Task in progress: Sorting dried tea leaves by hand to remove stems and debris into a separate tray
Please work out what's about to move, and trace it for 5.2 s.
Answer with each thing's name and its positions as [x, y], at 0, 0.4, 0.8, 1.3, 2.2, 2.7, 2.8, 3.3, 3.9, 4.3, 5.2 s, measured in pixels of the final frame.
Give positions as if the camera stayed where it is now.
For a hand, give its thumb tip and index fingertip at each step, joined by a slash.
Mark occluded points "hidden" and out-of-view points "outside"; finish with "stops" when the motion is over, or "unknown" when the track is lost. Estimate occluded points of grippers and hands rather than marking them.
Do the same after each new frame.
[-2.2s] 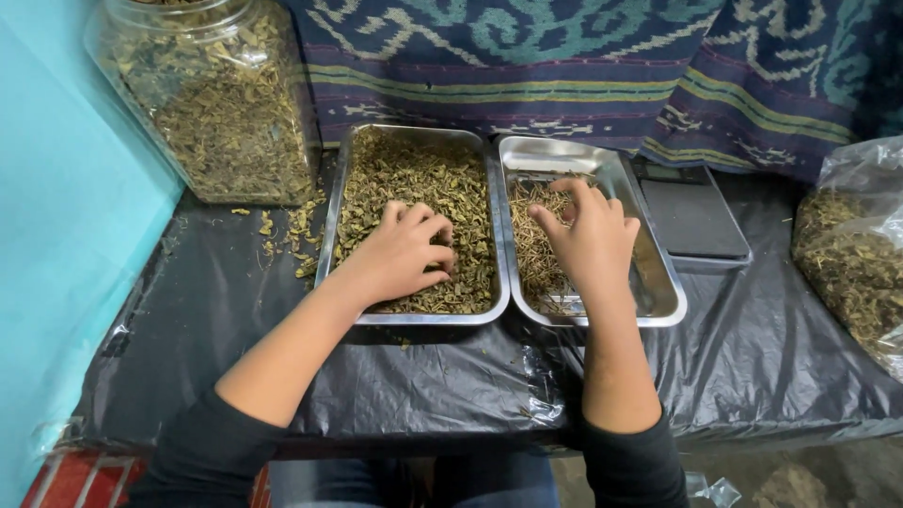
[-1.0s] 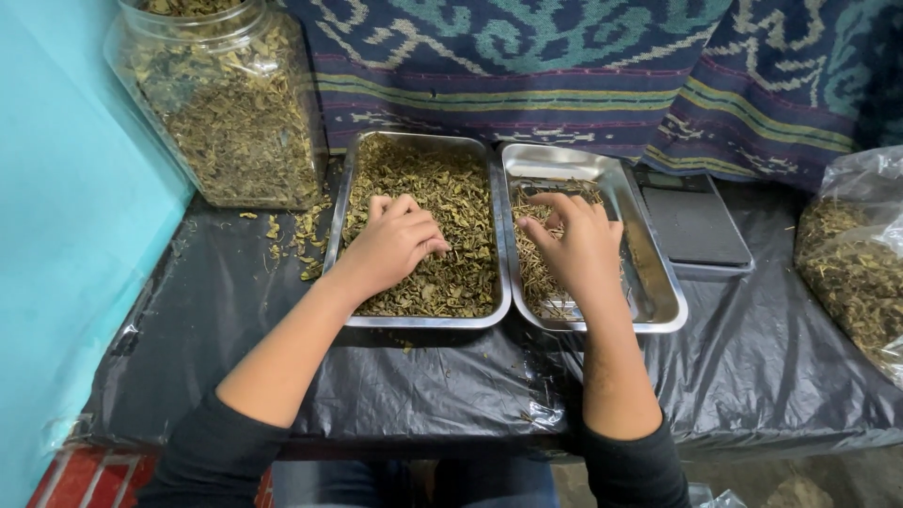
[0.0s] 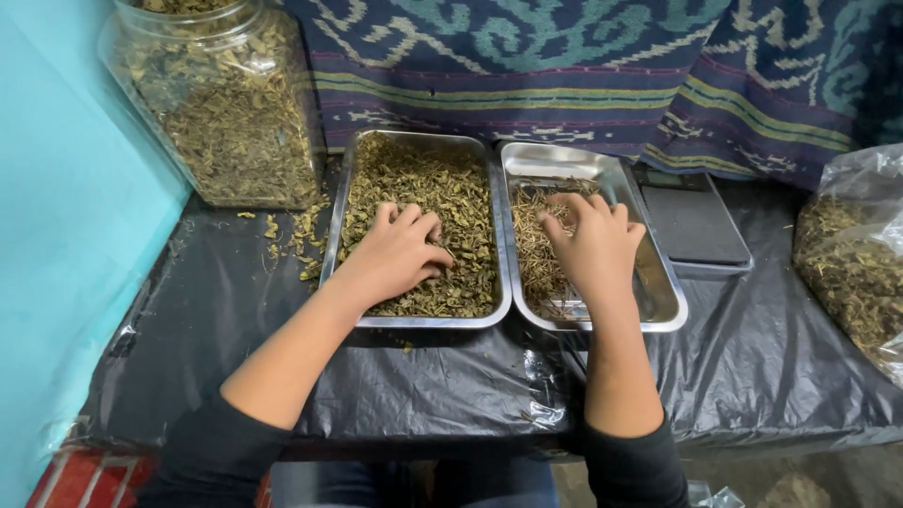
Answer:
pinch of dried tea leaves: hidden hidden hidden hidden hidden hidden hidden [448, 249] [430, 211] outside hidden
left hand: [436, 271]/[441, 266] [422, 229]/[421, 233] [396, 224]/[421, 219] [391, 215]/[424, 206] [420, 217]/[425, 212] [452, 282]/[462, 264] [448, 276]/[456, 265] [446, 251]/[450, 246] [436, 210]/[438, 198] outside [414, 263]/[419, 231]
right hand: [540, 221]/[550, 209] [540, 213]/[541, 209] [545, 210]/[545, 207] [536, 213]/[535, 207] [536, 215]/[535, 207] [530, 217]/[530, 208] [528, 217]/[528, 208] [527, 217]/[528, 207] [525, 216]/[525, 207] [527, 215]/[524, 213] [517, 223]/[514, 215]

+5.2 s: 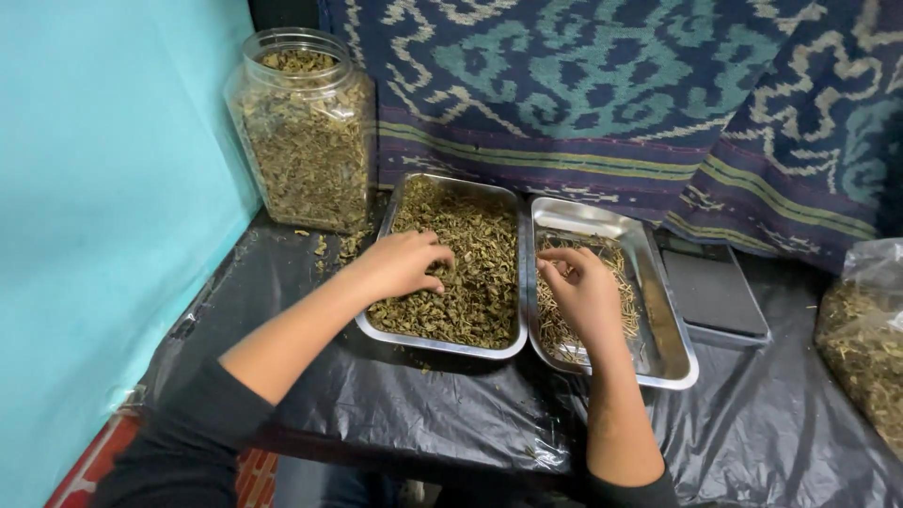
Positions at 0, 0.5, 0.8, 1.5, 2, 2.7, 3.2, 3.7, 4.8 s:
pinch of dried tea leaves: hidden [446, 252] [449, 245] [411, 223] [295, 14] hidden hidden hidden hidden
left hand: [442, 291]/[450, 264] [448, 253]/[456, 247] [449, 246]/[455, 235] [428, 210]/[436, 196] outside [357, 41]/[366, 22] [538, 261]/[538, 251] [405, 236]/[424, 224] [447, 269]/[427, 275]
right hand: [539, 266]/[537, 259] [539, 266]/[538, 258] [539, 266]/[537, 258] [537, 267]/[537, 258] [540, 265]/[538, 259] [543, 260]/[541, 255] [532, 269]/[526, 273] [595, 261]/[598, 234] [542, 266]/[536, 254]

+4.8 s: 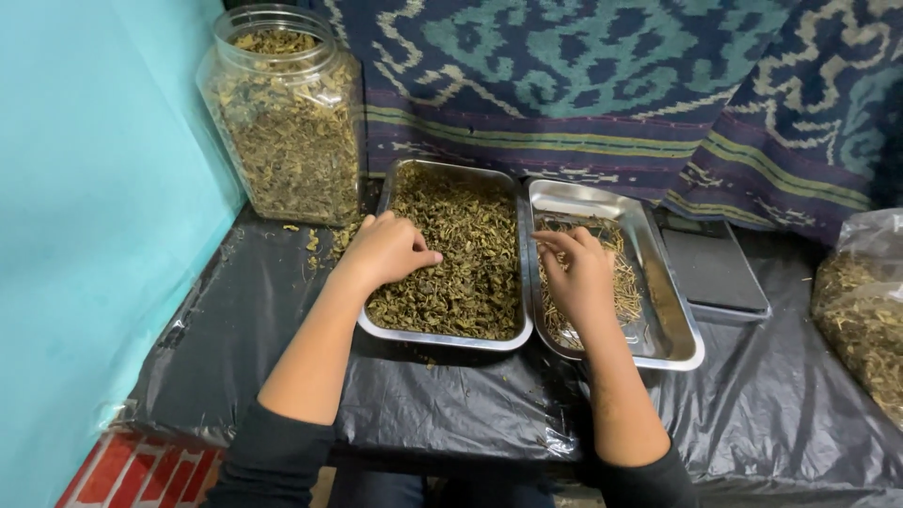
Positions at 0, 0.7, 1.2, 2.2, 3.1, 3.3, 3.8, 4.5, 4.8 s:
left hand: [444, 259]/[423, 266] [445, 244]/[452, 239] [444, 232]/[458, 226] [466, 234]/[469, 218] [441, 276]/[448, 255] [435, 307]/[445, 279] [436, 239]/[444, 235] [439, 239]/[448, 225] [448, 292]/[452, 294]
right hand: [542, 251]/[534, 239] [457, 296]/[450, 288] [452, 292]/[456, 284] [501, 248]/[504, 242] [551, 252]/[553, 232] [543, 255]/[544, 237] [541, 253]/[541, 237] stops

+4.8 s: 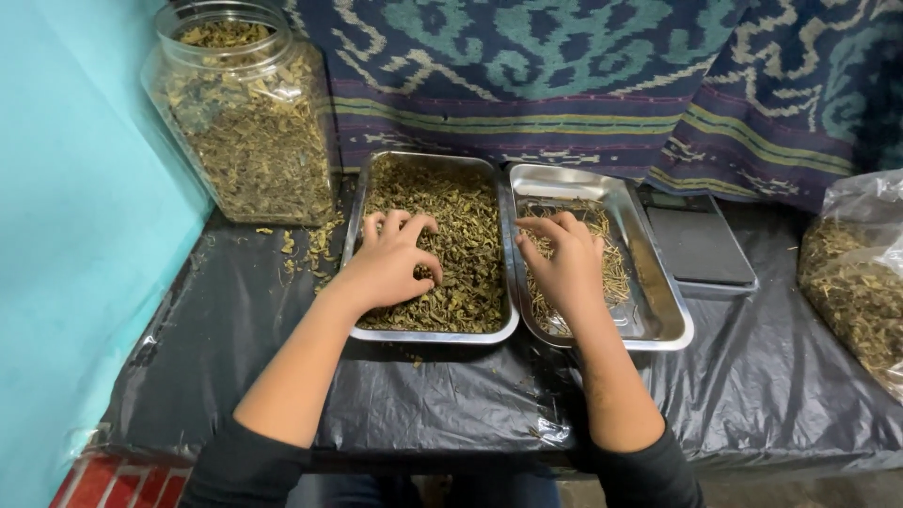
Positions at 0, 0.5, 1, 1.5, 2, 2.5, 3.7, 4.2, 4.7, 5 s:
small dried tea stem: hidden hidden hidden hidden hidden hidden [486, 256] [559, 232] hidden hidden
left hand: [430, 286]/[433, 288] [438, 277]/[431, 274] [466, 262]/[461, 247] [430, 212]/[432, 212] [416, 250]/[427, 235] [427, 274]/[450, 265] [469, 263]/[476, 259] [441, 234]/[443, 220] [485, 298]/[487, 292] [479, 291]/[477, 293]
right hand: [521, 239]/[518, 226] [510, 245]/[507, 229] [466, 269]/[460, 250] [491, 246]/[489, 243] [568, 231]/[570, 203] [551, 231]/[554, 211] [493, 264]/[490, 254] [559, 233]/[567, 233] [574, 234]/[582, 209] [557, 236]/[565, 213]

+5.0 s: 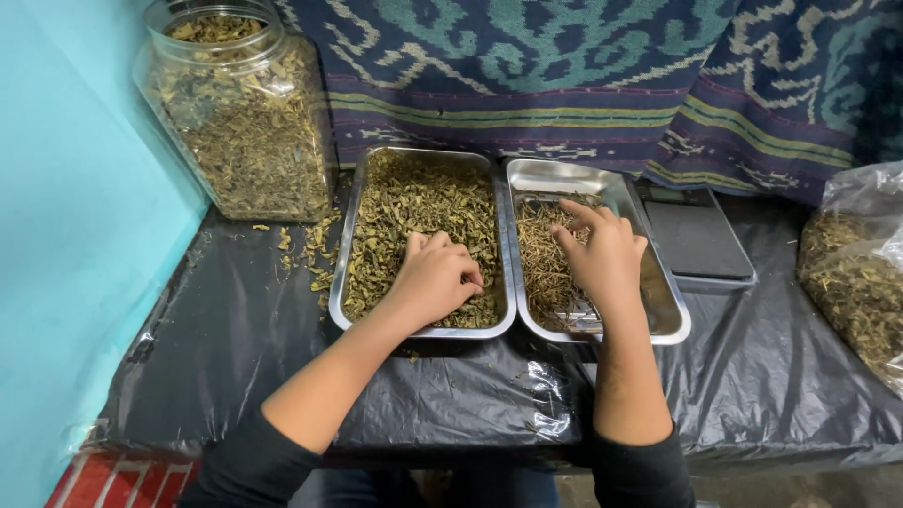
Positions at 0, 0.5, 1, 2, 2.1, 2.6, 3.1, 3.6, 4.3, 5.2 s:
left hand: [476, 286]/[474, 288] [462, 256]/[464, 255] [438, 269]/[444, 257] [432, 296]/[422, 298] [437, 292]/[428, 292] [461, 254]/[458, 259] [458, 245]/[461, 254] [437, 250]/[446, 243] [457, 258]/[451, 258] [413, 297]/[418, 277]
right hand: [553, 230]/[561, 207] [489, 270]/[477, 256] [529, 227]/[522, 219] [535, 229]/[525, 218] [534, 228]/[523, 217] [484, 256]/[472, 242] [482, 242]/[480, 237] [583, 216]/[582, 203] [518, 234]/[514, 224] [487, 262]/[483, 256]

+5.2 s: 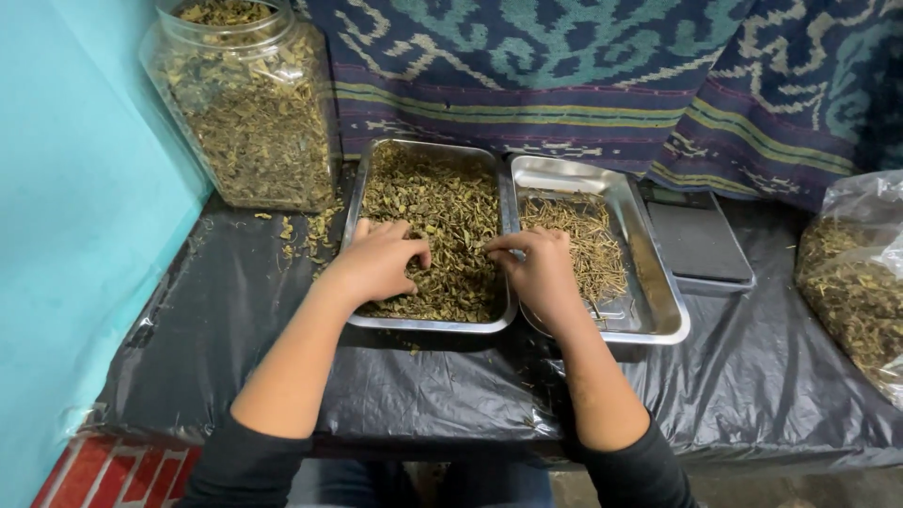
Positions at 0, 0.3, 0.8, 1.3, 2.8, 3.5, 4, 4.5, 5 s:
left hand: [415, 291]/[420, 272] [432, 296]/[438, 290] [423, 286]/[415, 285] [437, 237]/[431, 245] [425, 262]/[437, 261] [458, 286]/[442, 281] [458, 261]/[448, 267] [467, 280]/[451, 272] [462, 268]/[468, 262]
right hand: [489, 259]/[485, 252] [489, 262]/[485, 256] [488, 263]/[483, 258] [487, 256]/[481, 246] [541, 236]/[552, 237] [541, 231]/[544, 232] [525, 231]/[525, 230] [516, 237]/[522, 234] [560, 221]/[569, 196]

